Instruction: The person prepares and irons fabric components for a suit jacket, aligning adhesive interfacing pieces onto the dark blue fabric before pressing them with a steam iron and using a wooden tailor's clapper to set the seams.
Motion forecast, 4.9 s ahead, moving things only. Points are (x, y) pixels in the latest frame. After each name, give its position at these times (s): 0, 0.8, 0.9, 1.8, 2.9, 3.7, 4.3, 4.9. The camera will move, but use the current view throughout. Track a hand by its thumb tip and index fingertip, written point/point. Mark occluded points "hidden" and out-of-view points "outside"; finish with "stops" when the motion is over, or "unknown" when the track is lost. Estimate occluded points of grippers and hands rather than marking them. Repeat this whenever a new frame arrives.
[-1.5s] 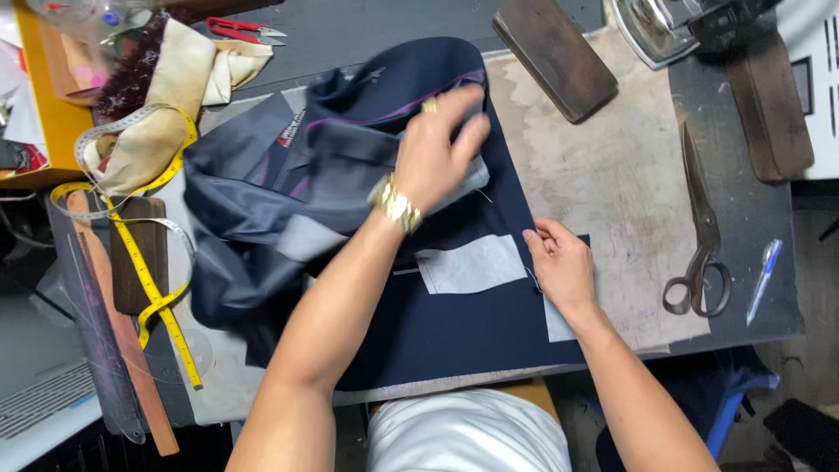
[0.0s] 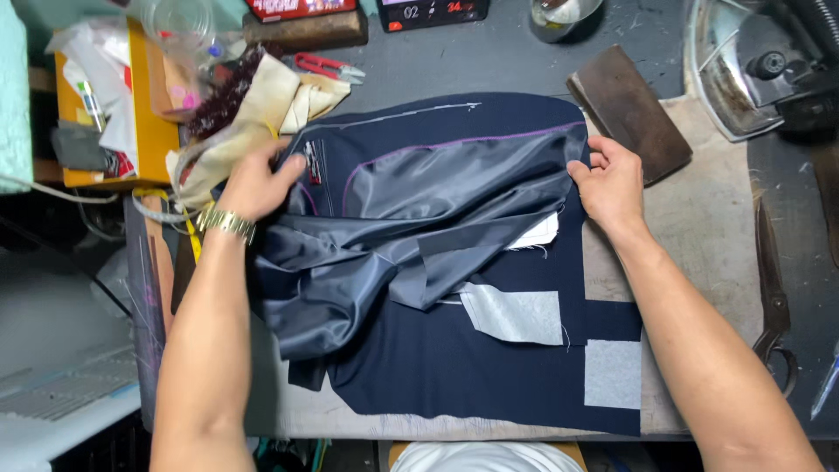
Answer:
navy suit jacket with gray lining: (433, 256) (408, 248) (408, 248) (401, 258) (401, 258) (395, 262) (399, 261) (403, 258)
left hand: (303, 165)/(289, 147) (389, 357)/(382, 330) (387, 363)/(372, 330) (532, 362)/(532, 332) (587, 455)/(590, 446) (515, 375)/(519, 369) (381, 357)/(366, 329) (382, 358)/(371, 329)
right hand: (565, 167)/(583, 143) (550, 340)/(565, 313) (551, 341)/(566, 312) (575, 304)/(577, 297) (591, 243)/(595, 230) (581, 204)/(587, 180) (560, 344)/(561, 326) (541, 387)/(541, 369)

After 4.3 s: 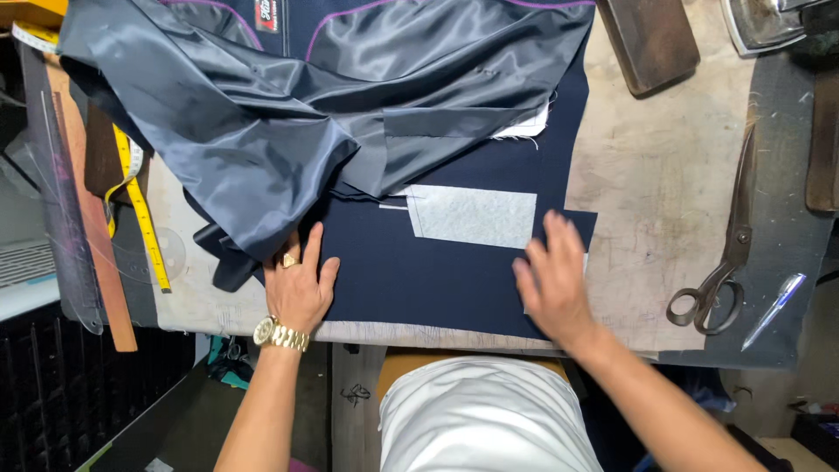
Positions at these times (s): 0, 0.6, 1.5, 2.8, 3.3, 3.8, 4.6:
left hand: (334, 261)/(319, 230) (336, 264)/(325, 231) (481, 223)/(500, 199) (430, 259)/(428, 228) (493, 259)/(500, 219) (490, 264)/(497, 223) (424, 254)/(415, 221)
right hand: (523, 256)/(528, 233) (498, 300)/(500, 282) (540, 195)/(540, 178) (536, 274)/(556, 250) (532, 266)/(546, 242) (532, 264)/(541, 246) (538, 258)/(546, 239)

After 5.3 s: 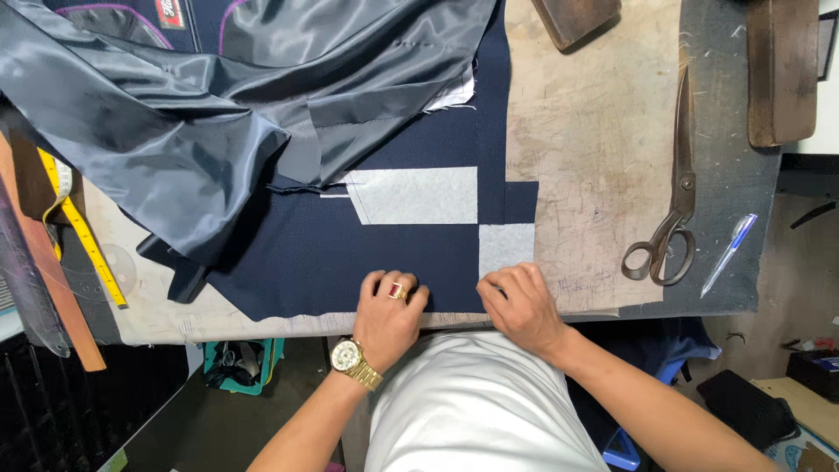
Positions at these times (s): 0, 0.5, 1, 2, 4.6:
steam iron with teal hose: outside outside outside outside (586, 97)
left hand: (417, 301)/(426, 288) (443, 308)/(448, 301) (435, 297)/(444, 285) (370, 212)/(357, 188) (319, 213)/(316, 188)
right hand: (481, 290)/(477, 282) (481, 309)/(479, 299) (482, 299)/(483, 287) (468, 173)/(475, 156) (626, 43)/(651, 73)

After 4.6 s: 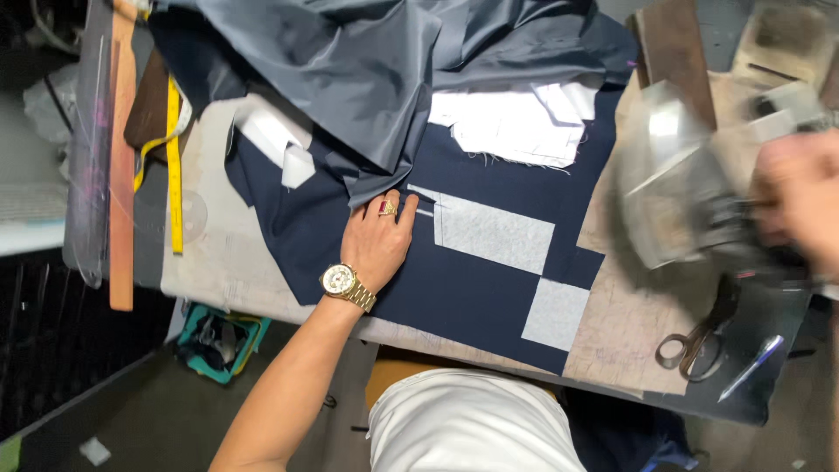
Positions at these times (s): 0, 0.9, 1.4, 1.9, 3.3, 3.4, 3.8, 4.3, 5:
navy suit jacket with gray lining: (419, 151) (406, 138) stops
wooden tailor's clapper: (675, 55) (675, 55) (675, 55) (675, 55) (675, 55) (675, 55) (665, 73) outside (366, 287)
steam iron with teal hose: (708, 190) (516, 231) (508, 227) (498, 214) (484, 190) (488, 195) (532, 223) (474, 193) (460, 203)
left hand: (407, 218)/(414, 195) (431, 242)/(451, 173) (431, 243)/(451, 171) (410, 235)/(425, 164) (539, 105)/(564, 85) (665, 96)/(688, 67) (694, 81)/(699, 68) (635, 21)/outside (388, 315)/(354, 264)
right hand: (749, 157)/(764, 187) (481, 247)/(507, 221) (468, 239)/(495, 216) (454, 232)/(490, 215) (422, 216)/(455, 200) (422, 215)/(453, 202) (441, 182)/(468, 172) (410, 212)/(446, 195) (416, 210)/(468, 204)

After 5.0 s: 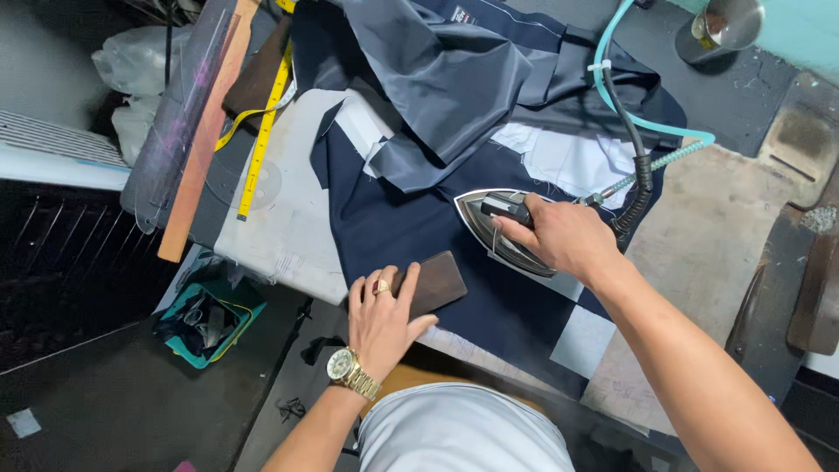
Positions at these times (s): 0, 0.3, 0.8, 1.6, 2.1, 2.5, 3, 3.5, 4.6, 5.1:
wooden tailor's clapper: (413, 291) (417, 287) (417, 287) (417, 287) (417, 287) (417, 287) (431, 279) (407, 240) (474, 204) (523, 226)
steam iron with teal hose: (528, 228) (519, 233) (567, 206) (531, 231) (543, 223) (550, 214) (544, 217) (545, 221) (553, 228) (687, 379)
left hand: (434, 320)/(414, 265) (518, 416)/(563, 400) (154, 449)/(152, 440) (393, 311)/(392, 290) (430, 295)/(427, 273) (433, 293)/(431, 273) (446, 298)/(432, 267) (435, 269)/(415, 218) (487, 229)/(504, 152) (522, 252)/(549, 227)
right hand: (496, 225)/(535, 230) (491, 229)/(533, 230) (552, 184)/(570, 191) (519, 224)/(558, 224) (515, 217)/(549, 217) (517, 216)/(549, 219) (511, 219)/(551, 222) (511, 223)/(554, 231) (522, 208)/(543, 237) (685, 343)/(683, 379)

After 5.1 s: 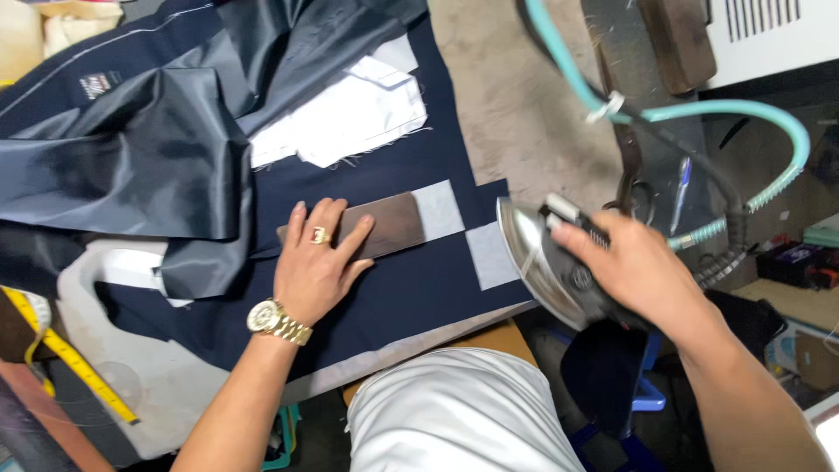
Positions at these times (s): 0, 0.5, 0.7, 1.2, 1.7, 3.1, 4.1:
navy suit jacket with gray lining: (243, 190) (243, 190) (243, 190) (243, 190) (243, 190) (266, 207) (264, 209)
wooden tailor's clapper: (354, 231) (350, 235) (338, 240) stops
steam iron with teal hose: (577, 266) (566, 96) (561, 96) (572, 92) stops
left hand: (370, 259)/(369, 222) (363, 261)/(361, 215) (358, 267)/(354, 220) (473, 223)/(481, 212) (480, 211)/(480, 201) (472, 219)/(475, 200) (472, 225)/(476, 210)
right hand: (551, 239)/(575, 266) (563, 68)/(579, 42) (566, 125)/(571, 84) (533, 217)/(541, 196) (528, 220)/(528, 203) (500, 217)/(506, 187) (484, 220)/(481, 210)

